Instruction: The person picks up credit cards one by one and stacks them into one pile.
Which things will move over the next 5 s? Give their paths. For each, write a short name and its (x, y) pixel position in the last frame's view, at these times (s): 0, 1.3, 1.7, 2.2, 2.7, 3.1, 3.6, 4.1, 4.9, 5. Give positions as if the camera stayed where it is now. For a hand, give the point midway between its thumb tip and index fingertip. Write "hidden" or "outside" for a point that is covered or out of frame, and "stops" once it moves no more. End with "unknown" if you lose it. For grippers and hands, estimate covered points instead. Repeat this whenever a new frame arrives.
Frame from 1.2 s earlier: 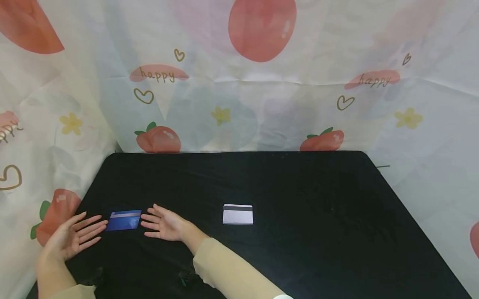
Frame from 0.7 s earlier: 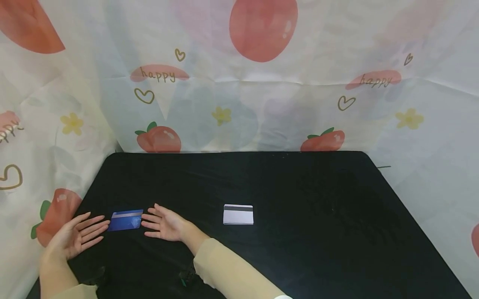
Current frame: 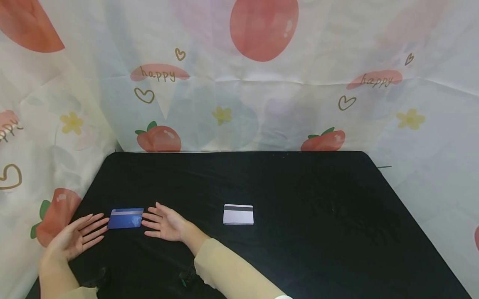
blue credit card: (126, 218) (128, 215) (134, 211) (144, 205) (154, 199) (160, 196) (171, 193) (185, 193) (206, 194) (209, 195)
left hand: (107, 214) (121, 217) (126, 212) (140, 205) (149, 200) (155, 197) (165, 195) (179, 195) (203, 197) (205, 197)

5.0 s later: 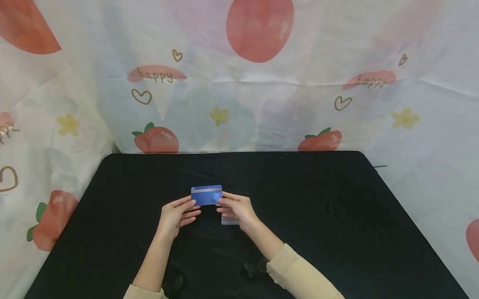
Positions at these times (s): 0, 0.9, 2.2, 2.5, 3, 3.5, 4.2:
blue credit card: (207, 195) (230, 201) (236, 211) stops
left hand: (203, 197) (226, 201) (232, 207) stops
right hand: (229, 195) (252, 202) (258, 210) stops

